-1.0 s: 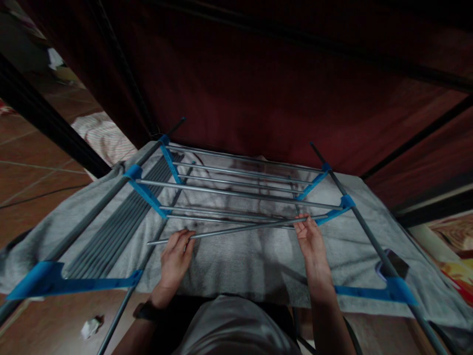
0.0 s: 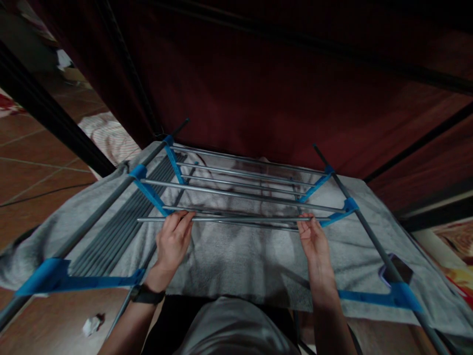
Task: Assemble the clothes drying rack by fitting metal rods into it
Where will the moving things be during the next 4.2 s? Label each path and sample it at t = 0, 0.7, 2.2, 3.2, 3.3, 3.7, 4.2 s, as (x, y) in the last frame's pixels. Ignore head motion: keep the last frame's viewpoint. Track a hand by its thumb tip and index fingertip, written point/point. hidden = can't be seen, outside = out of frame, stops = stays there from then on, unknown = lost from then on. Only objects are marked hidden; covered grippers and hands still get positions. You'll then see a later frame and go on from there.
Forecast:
left hand: (190, 223)/(196, 213) (191, 216)/(198, 204) (193, 208)/(200, 201) (190, 213)/(200, 204) (190, 213)/(200, 204) (189, 212)/(197, 202) (182, 209)/(186, 198)
right hand: (312, 219)/(312, 218) (314, 221)/(312, 223) (322, 230)/(330, 217) (296, 228)/(297, 224) (295, 225)/(295, 223) (291, 219)/(293, 223) (289, 218)/(291, 220)

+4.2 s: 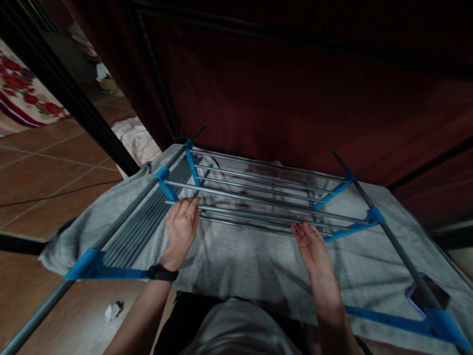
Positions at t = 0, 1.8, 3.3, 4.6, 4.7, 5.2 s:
right hand: (303, 225)/(305, 226) (294, 223)/(297, 223) (259, 235)/(257, 233) (179, 200)/(179, 196) stops

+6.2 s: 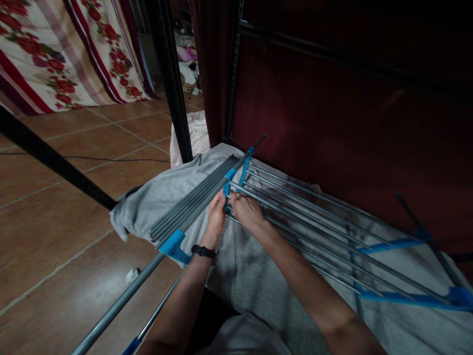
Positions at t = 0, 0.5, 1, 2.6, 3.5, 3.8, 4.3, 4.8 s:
silver metal rod: (290, 236) (291, 236) (290, 236) (300, 233) (323, 238) (321, 240) (319, 236) (318, 236)
left hand: (224, 195)/(226, 189) (223, 193)/(227, 189) (224, 193)/(228, 190) (230, 191)/(228, 190) (252, 225)/(255, 221) (298, 230)/(306, 222) (302, 221)/(308, 217) (301, 219)/(307, 217)
right hand: (232, 199)/(229, 195) (240, 206)/(242, 207) (240, 205)/(240, 207) (259, 215)/(256, 214) (298, 248)/(280, 242) (372, 283)/(360, 275) (424, 291)/(431, 284) (436, 289)/(416, 294)

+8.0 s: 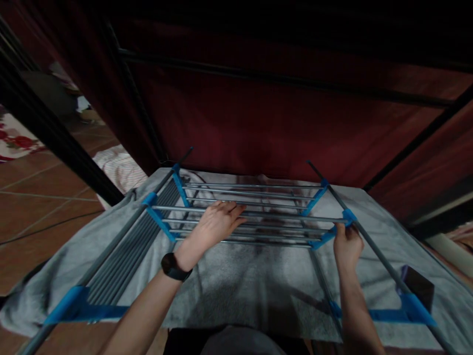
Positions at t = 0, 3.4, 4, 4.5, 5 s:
left hand: (243, 219)/(244, 209) (190, 170)/(186, 169) (187, 166)/(186, 169) (185, 164)/(187, 170) (193, 171)/(192, 164)
right hand: (339, 223)/(335, 226) (229, 184)/(228, 186) stops

